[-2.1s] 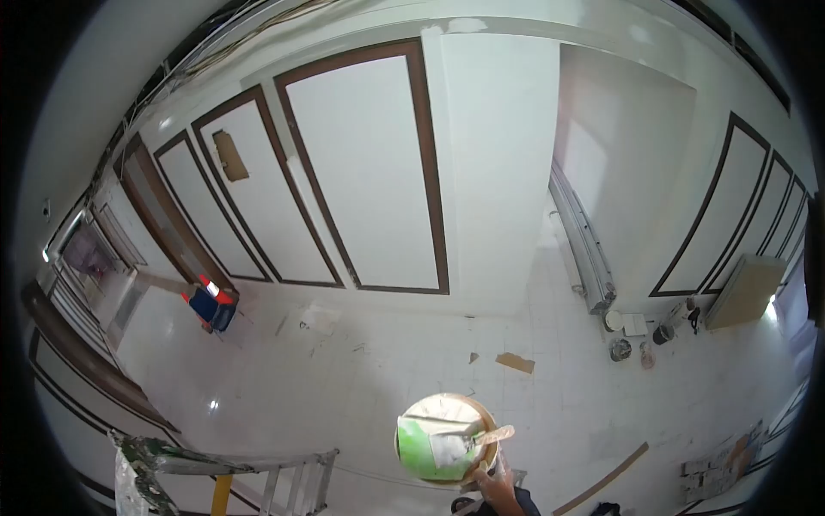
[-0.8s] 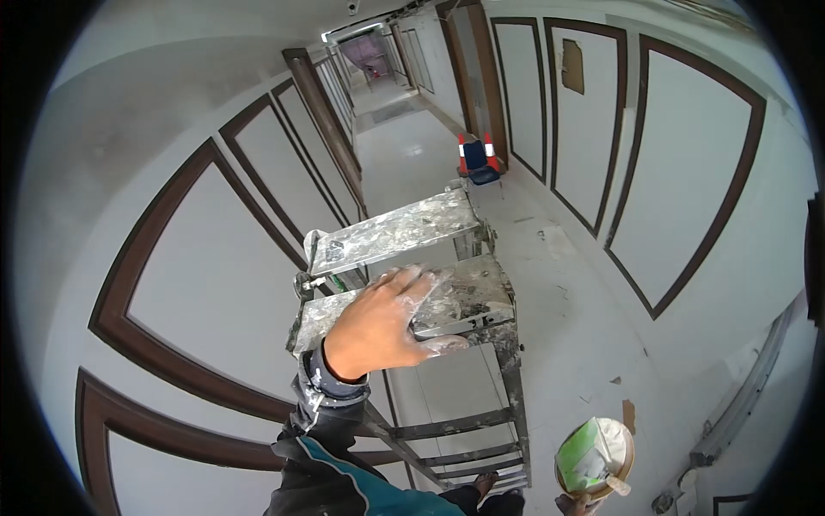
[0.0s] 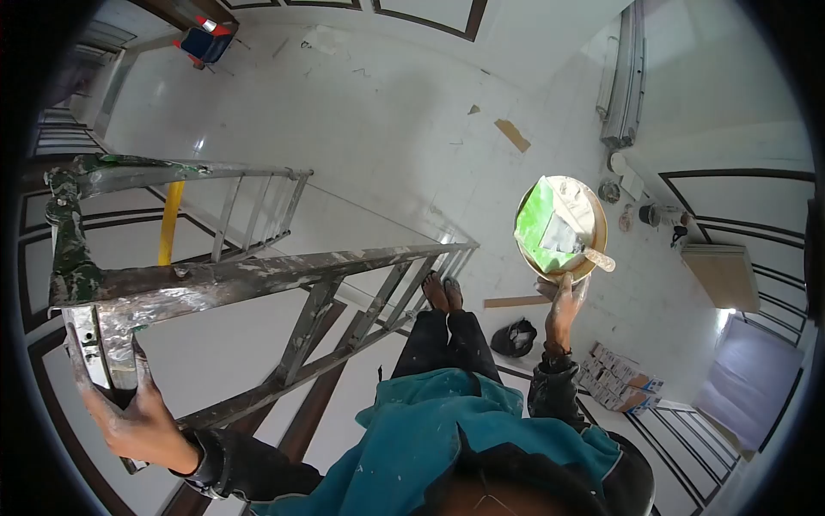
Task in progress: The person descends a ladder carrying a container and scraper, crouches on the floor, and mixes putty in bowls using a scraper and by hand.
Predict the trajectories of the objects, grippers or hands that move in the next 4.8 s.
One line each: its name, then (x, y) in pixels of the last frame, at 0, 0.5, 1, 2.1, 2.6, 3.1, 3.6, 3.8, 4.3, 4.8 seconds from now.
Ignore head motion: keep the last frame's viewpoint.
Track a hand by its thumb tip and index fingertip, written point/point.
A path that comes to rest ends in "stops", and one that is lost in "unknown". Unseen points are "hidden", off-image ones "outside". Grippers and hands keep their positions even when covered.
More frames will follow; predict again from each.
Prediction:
tan plastic putty bowl: (562, 230) (529, 229) (522, 236) (524, 237) (524, 228) (548, 271) (564, 303) (569, 314) (583, 315) (598, 321)
green plastic scraper: (535, 221) (508, 222) (506, 231) (514, 229) (514, 221) (542, 264) (560, 295) (566, 305) (583, 307) (599, 313)
wooden-handled putty knife: (579, 249) (539, 242) (529, 244) (532, 248) (533, 231) (551, 275) (562, 308) (565, 318) (578, 319) (591, 324)
right hand: (564, 273)/(581, 260) (534, 262)/(535, 256) (524, 259)/(530, 252) (523, 259)/(528, 255) (527, 245)/(527, 242) unknown

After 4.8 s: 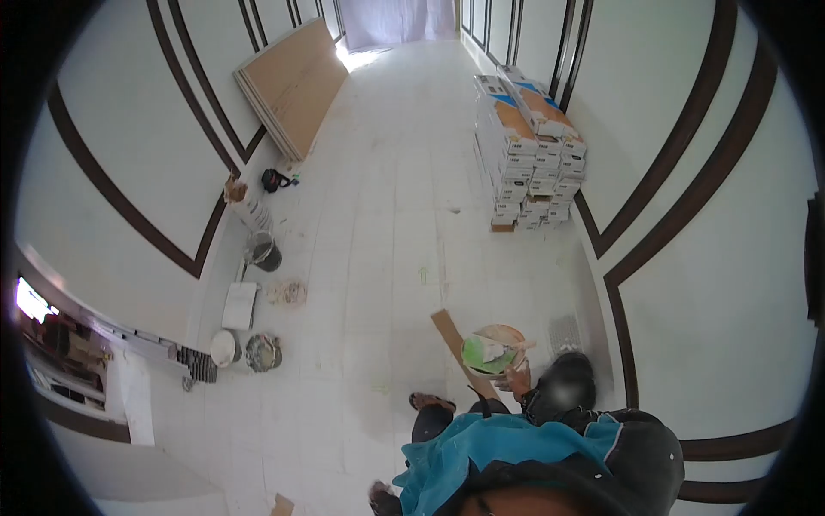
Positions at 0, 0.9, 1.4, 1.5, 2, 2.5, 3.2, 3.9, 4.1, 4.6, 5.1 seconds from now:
tan plastic putty bowl: (496, 351) (345, 266) (337, 302) (336, 309) (315, 314) stops
green plastic scraper: (476, 353) (346, 283) (339, 315) (338, 320) (316, 321) stops
wooden-handled putty knife: (508, 348) (355, 260) (341, 297) (341, 304) (318, 310) stops
left hand: (374, 455)/(379, 460) (347, 446)/(352, 450) (349, 337)/(353, 336) (361, 341)/(366, 339) (357, 353)/(361, 349) (349, 364)/(351, 365) (264, 293)/(265, 294) (295, 322)/(291, 320) (296, 305)/(273, 309) (319, 325)/(318, 325) (231, 380)/(229, 353)
right hand: (506, 365)/(510, 359) (366, 273)/(373, 260) (350, 302)/(353, 294) (352, 310)/(353, 301) (342, 328)/(346, 328) (344, 291)/(349, 295) (259, 269)/(260, 293) (276, 284)/(266, 297) (280, 305)/(275, 322) (265, 269)/(257, 281) (296, 330)/(276, 337)

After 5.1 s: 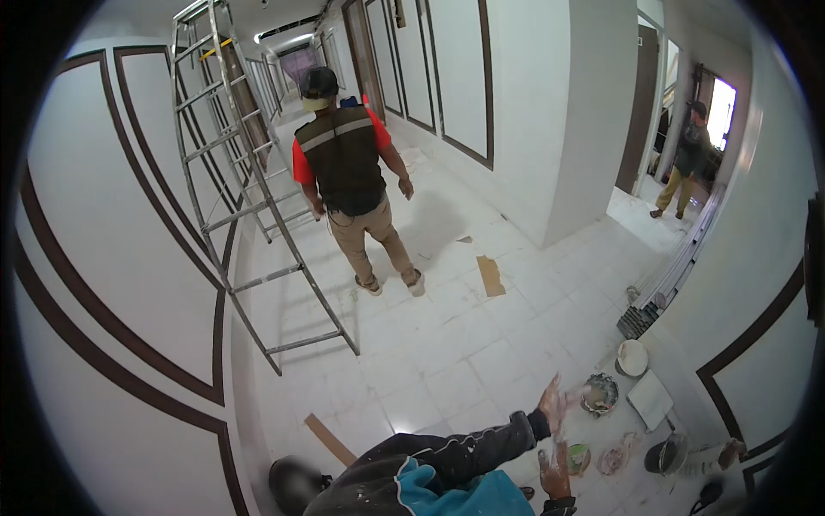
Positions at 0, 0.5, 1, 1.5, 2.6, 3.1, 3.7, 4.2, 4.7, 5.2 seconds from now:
left hand: (560, 376)/(583, 388) (572, 407)/(590, 419) (574, 401)/(591, 413) (578, 414)/(588, 417) (552, 442)/(556, 445) (479, 450)/(472, 448) (398, 475)/(401, 475) (378, 475)/(382, 482) (359, 464)/(365, 472) (403, 492)/(397, 498)
right hand: (544, 455)/(556, 436) (601, 431)/(580, 417) (596, 433)/(587, 419) (586, 435)/(588, 423) (559, 441)/(566, 429) (560, 485)/(564, 479) outside outside outside outside

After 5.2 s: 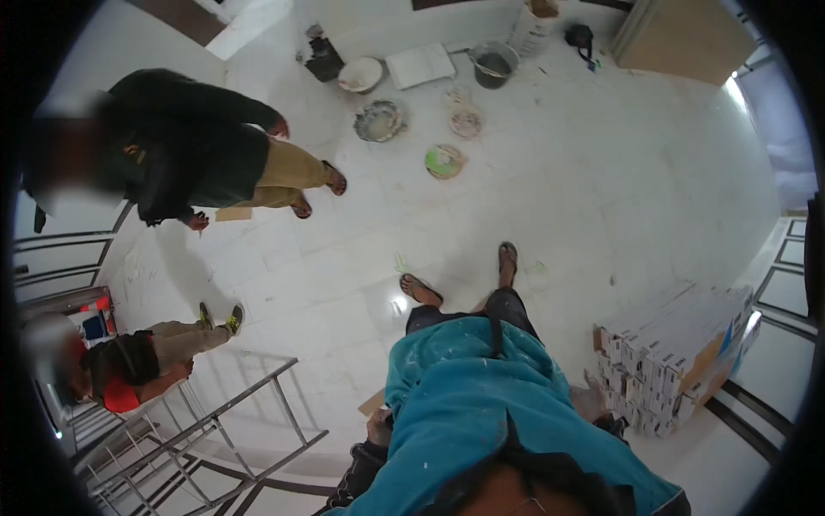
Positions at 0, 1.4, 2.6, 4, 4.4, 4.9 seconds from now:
left hand: (376, 412)/(386, 414) (498, 333)/(496, 318) (472, 298)/(478, 297) (440, 317)/(435, 315) (442, 248)/(440, 249) (491, 199)/(482, 211)
right hand: (595, 367)/(558, 379) (611, 311)/(599, 306) (603, 292)/(595, 287) (582, 318)/(580, 315) (589, 299)/(588, 299) (614, 195)/(612, 196)

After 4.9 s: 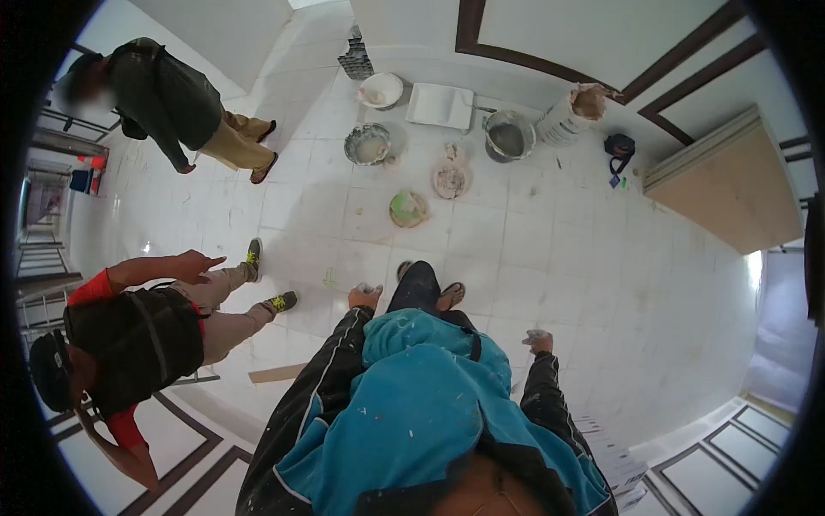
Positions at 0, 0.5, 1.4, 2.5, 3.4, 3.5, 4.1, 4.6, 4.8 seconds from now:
tan plastic putty bowl: (409, 209) (409, 209) (409, 209) (409, 209) (411, 210) (416, 210) (439, 215) stops
green plastic scraper: (401, 205) (401, 205) (401, 205) (401, 205) (410, 206) (414, 207) (441, 223) (442, 218) (437, 225)
wooden-handled putty knife: (416, 213) (416, 213) (416, 213) (416, 213) (417, 210) (422, 209) (444, 209) stops
left hand: (381, 287)/(370, 292) (418, 261)/(409, 264) (555, 232)/(554, 222) (480, 218)/(479, 215) (433, 227)/(415, 215) (439, 225)/(423, 212) (475, 230)/(473, 224) (455, 224)/(449, 222) (434, 232)/(425, 232)
right hand: (526, 332)/(525, 331) (544, 286)/(546, 287) (607, 189)/(600, 186) (532, 193)/(524, 190) (555, 174)/(550, 171) (561, 179)/(556, 175) (540, 183)/(533, 180) (548, 185)/(541, 183) (547, 185)/(541, 183)

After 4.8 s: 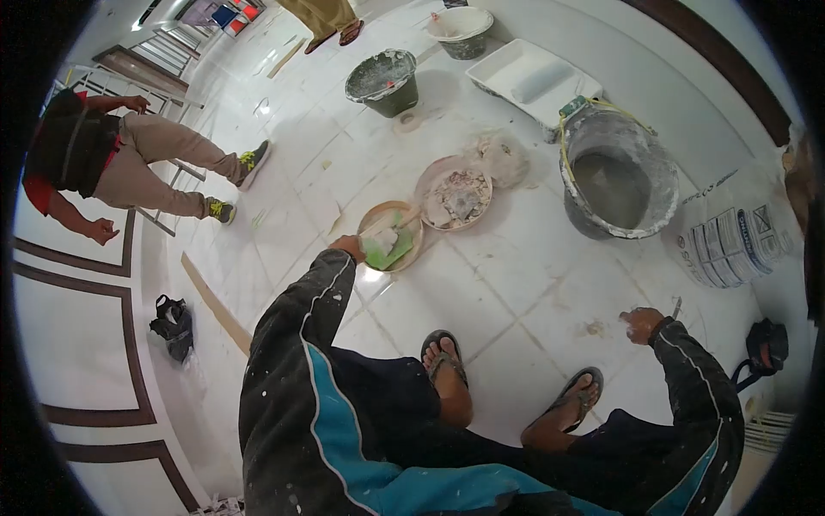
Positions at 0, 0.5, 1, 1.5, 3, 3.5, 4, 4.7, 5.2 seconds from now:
green plastic scraper: (384, 250) (383, 250) (374, 245) (369, 260) (350, 260) stops
left hand: (368, 256)/(360, 245) (366, 243)/(360, 248) (350, 233)/(351, 232) (352, 241)/(347, 237) (470, 296)/(468, 283) (459, 326)/(457, 316) (459, 306)/(455, 298) stops
right hand: (630, 332)/(624, 319) (625, 328)/(620, 317) (624, 323)/(618, 311) (627, 327)/(621, 315) (617, 312)/(608, 299) (620, 310)/(610, 297) (616, 301)/(609, 293) (620, 302)/(609, 293) (620, 306)/(608, 296)

